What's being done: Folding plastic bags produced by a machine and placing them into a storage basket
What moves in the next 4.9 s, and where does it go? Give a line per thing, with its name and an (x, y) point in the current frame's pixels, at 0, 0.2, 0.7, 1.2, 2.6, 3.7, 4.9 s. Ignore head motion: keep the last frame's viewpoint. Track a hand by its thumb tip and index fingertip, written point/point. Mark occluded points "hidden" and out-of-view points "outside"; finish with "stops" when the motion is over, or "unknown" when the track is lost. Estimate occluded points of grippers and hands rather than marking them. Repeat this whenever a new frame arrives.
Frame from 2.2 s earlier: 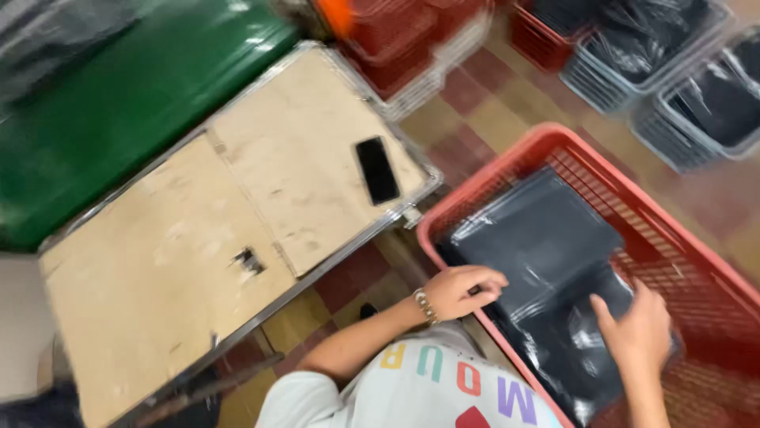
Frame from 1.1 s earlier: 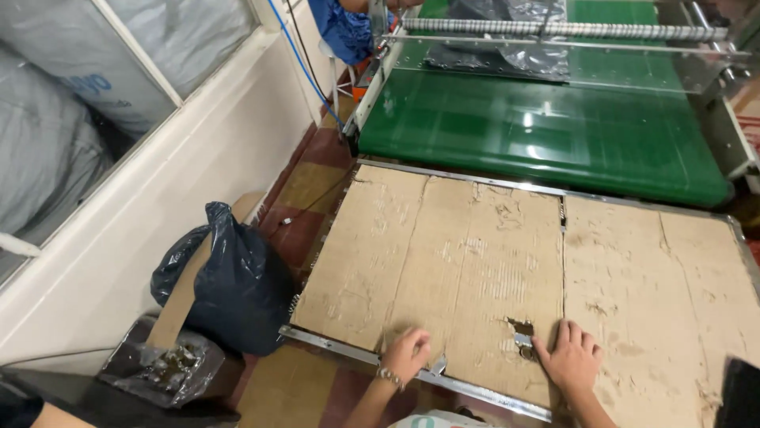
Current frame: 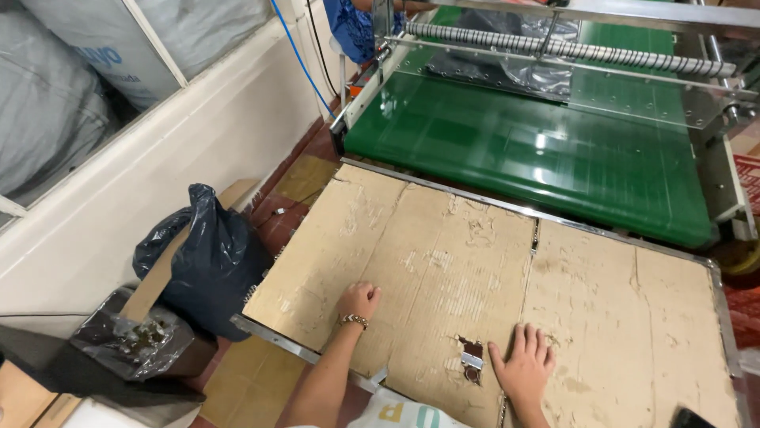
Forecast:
left hand: (377, 288)/(368, 299) (378, 291)/(370, 300) (378, 286)/(372, 284) (381, 289)/(356, 262) (388, 295)/(383, 295) stops

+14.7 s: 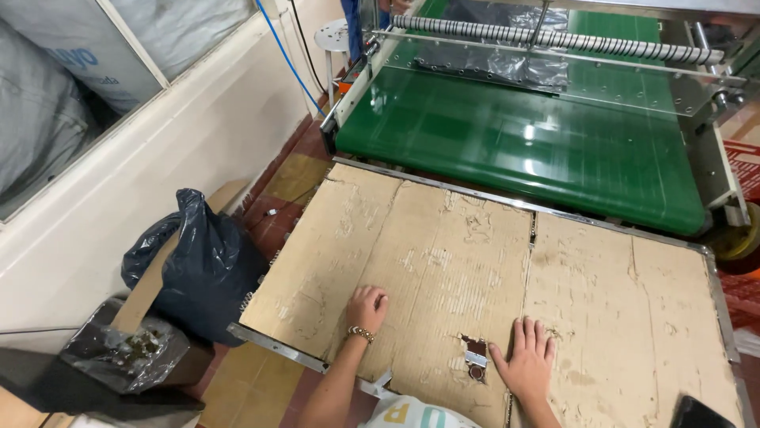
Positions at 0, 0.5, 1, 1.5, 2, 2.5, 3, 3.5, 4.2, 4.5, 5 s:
left hand: (384, 298)/(385, 297) (384, 298)/(384, 299) (383, 298)/(385, 297) (384, 297)/(385, 297) (385, 296)/(385, 295) (384, 296)/(385, 296) (384, 295)/(384, 293) (385, 297)/(383, 294) (384, 298)/(382, 296) (383, 298)/(381, 296) (436, 247)/(435, 247)
right hand: (490, 344)/(518, 318) (490, 345)/(513, 318) (489, 345)/(513, 319) (490, 344)/(512, 318) (490, 344)/(513, 317) (508, 320)/(541, 295) (511, 318)/(540, 296) (512, 320)/(539, 298) (525, 318)/(539, 300) stops

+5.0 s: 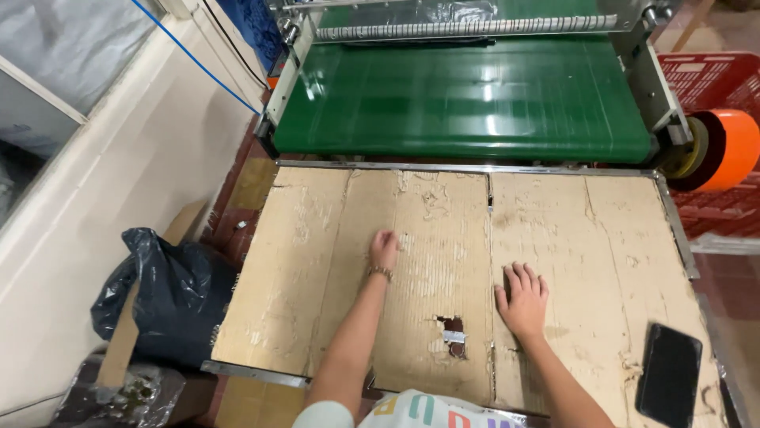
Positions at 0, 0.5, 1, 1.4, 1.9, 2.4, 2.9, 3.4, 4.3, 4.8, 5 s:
stack of black plastic bags: (410, 24) (410, 24) (413, 90) (401, 121) (345, 290) (379, 222) (374, 228) (380, 233) (444, 206) (431, 194) (429, 202)
left hand: (397, 234)/(396, 234) (410, 168)/(418, 176) (384, 174)/(397, 172) (360, 228)/(358, 224) (253, 324)/(205, 355) (298, 266)/(280, 264) (297, 317)/(291, 324) (353, 338)/(340, 326) (397, 251)/(391, 223) (429, 245)/(426, 218) (430, 244)/(428, 217)
right hand: (495, 286)/(505, 267) (502, 288)/(511, 267) (502, 287)/(511, 268) (496, 260)/(524, 231) (524, 390)/(524, 376) (526, 256)/(539, 255) (535, 307)/(551, 283) (515, 364)/(522, 339) (467, 249)/(485, 224) (493, 181)/(530, 159) (499, 180)/(515, 177)

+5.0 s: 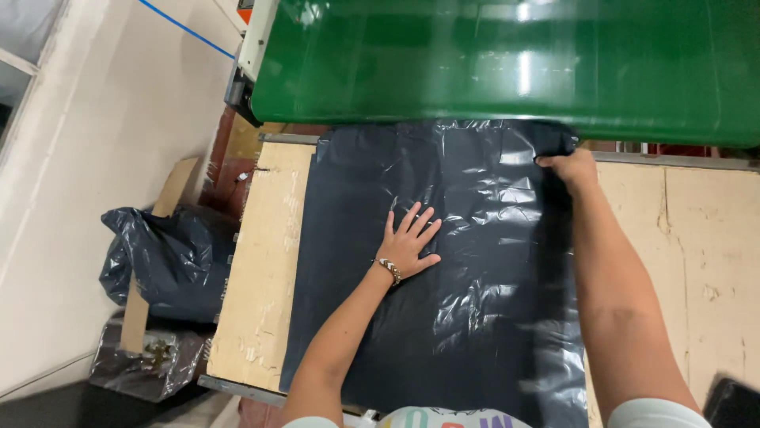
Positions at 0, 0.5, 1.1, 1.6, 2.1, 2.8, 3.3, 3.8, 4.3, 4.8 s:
stack of black plastic bags: (439, 271) (443, 308) (428, 301) (426, 296) (441, 303) (445, 316) (454, 318) (452, 316) (448, 321) (485, 320)
left hand: (442, 259)/(440, 222) (362, 232)/(345, 230) (326, 219)/(323, 201) (353, 197)/(349, 198) (329, 202)/(327, 196) (325, 367)/(333, 360) (372, 331)/(351, 302) (398, 302)/(377, 265) (368, 380)/(364, 376) (409, 292)/(409, 290)
right hand: (534, 163)/(555, 156) (555, 251)/(555, 243) (544, 244)/(522, 225) (539, 215)/(540, 208) (545, 212)/(541, 203) (559, 387)/(559, 375) (494, 354)/(517, 316) (488, 296)/(509, 262) (395, 383)/(387, 357) (495, 372)/(483, 369)

